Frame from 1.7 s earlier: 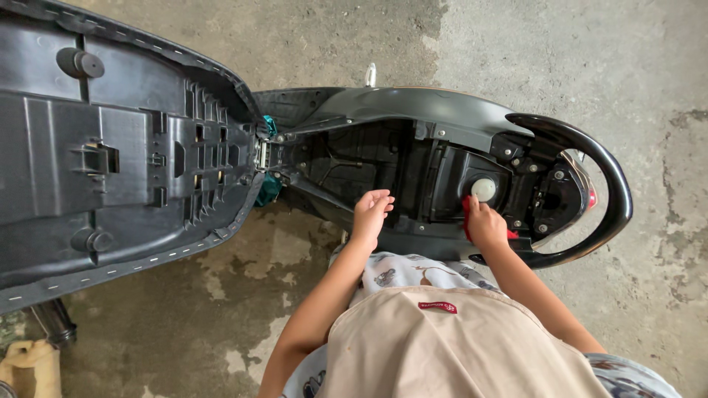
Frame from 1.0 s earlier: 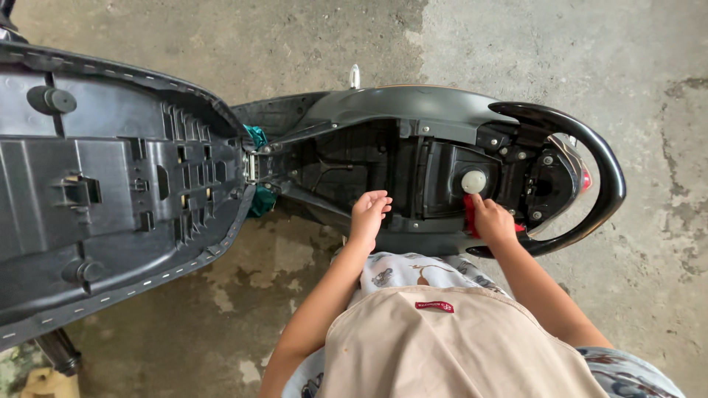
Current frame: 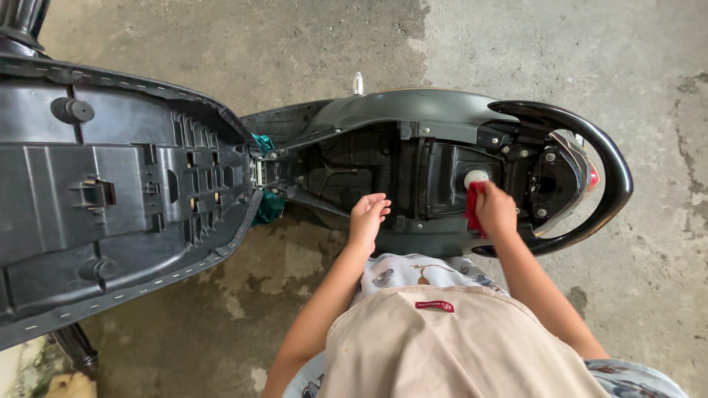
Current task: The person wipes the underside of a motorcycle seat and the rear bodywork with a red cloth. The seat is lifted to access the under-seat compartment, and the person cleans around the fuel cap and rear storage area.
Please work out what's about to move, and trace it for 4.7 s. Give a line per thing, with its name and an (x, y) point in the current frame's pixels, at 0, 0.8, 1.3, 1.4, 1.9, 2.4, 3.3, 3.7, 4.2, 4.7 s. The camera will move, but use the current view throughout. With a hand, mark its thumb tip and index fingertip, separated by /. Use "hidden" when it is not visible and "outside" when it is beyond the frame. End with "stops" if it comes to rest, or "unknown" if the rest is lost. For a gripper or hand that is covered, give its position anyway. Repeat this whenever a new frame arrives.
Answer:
red cloth: (475, 208) (484, 213) (464, 185) (459, 198) (450, 161) (449, 176) (453, 228) (458, 162) (458, 190) (453, 201)
left hand: (382, 202)/(384, 196) (372, 208)/(374, 202) (372, 211)/(375, 205) (370, 211)/(373, 205) (367, 213)/(370, 207) (365, 219)/(366, 213) (382, 204)/(385, 199) (380, 208)/(384, 203) (384, 213)/(387, 208) (407, 198)/(410, 194)
right hand: (479, 191)/(481, 187) (489, 201)/(495, 197) (469, 172)/(477, 169) (461, 187)/(466, 180) (459, 159)/(453, 146) (457, 163)/(461, 156) (460, 215)/(466, 209) (467, 166)/(473, 157) (457, 204)/(459, 187) (463, 200)/(467, 191)

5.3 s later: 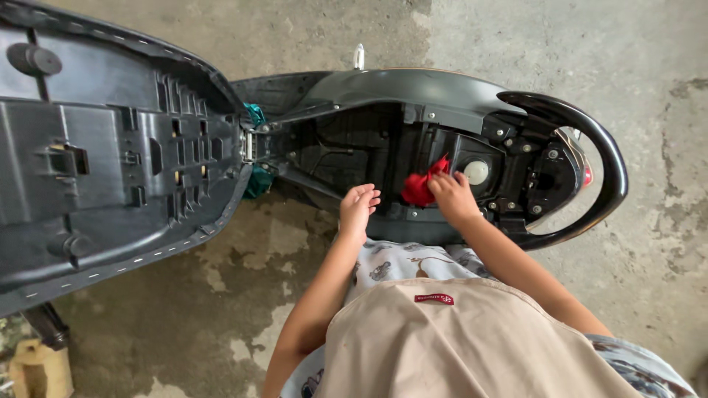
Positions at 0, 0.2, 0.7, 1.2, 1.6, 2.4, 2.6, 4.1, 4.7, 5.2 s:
red cloth: (423, 186) (423, 202) (437, 206) (429, 201) (425, 186) (445, 210) (444, 207) (448, 203) (470, 204) (461, 203)
left hand: (370, 192)/(373, 188) (374, 190)/(377, 184) (370, 195)/(373, 190) (377, 197)/(381, 192) (374, 199)/(377, 193) (370, 191)/(373, 186) (371, 191)/(374, 186) (405, 205)/(396, 179) (400, 204)/(394, 182) (395, 201)/(389, 181)
right hand: (439, 194)/(430, 181) (440, 216)/(431, 205) (452, 210)/(445, 199) (442, 214)/(438, 202) (441, 197)/(437, 175) (465, 207)/(455, 196) (459, 200)/(452, 195) (454, 208)/(447, 197) (474, 210)/(465, 197) (467, 207)/(463, 201)

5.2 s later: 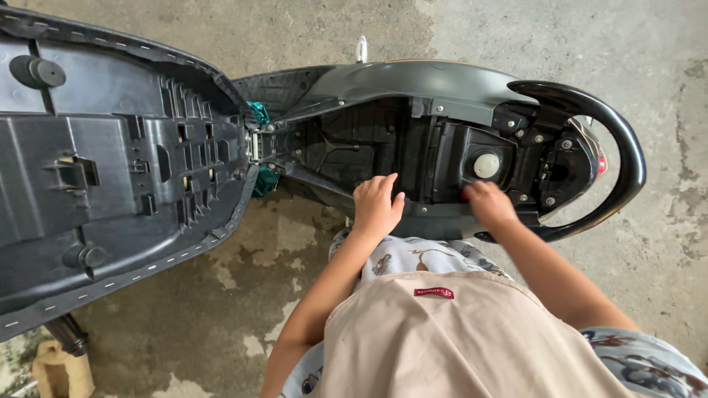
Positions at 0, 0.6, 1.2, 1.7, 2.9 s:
red cloth: (468, 195) (442, 195) (495, 181) (459, 143) (447, 196)
left hand: (401, 195)/(395, 174) (402, 195)/(396, 174) (395, 196)/(389, 177) (378, 203)/(370, 185) (398, 203)/(393, 184)
right hand: (474, 199)/(470, 193) (451, 200)/(443, 190) (492, 175)/(499, 164) (460, 131)/(466, 127) (451, 200)/(449, 191)

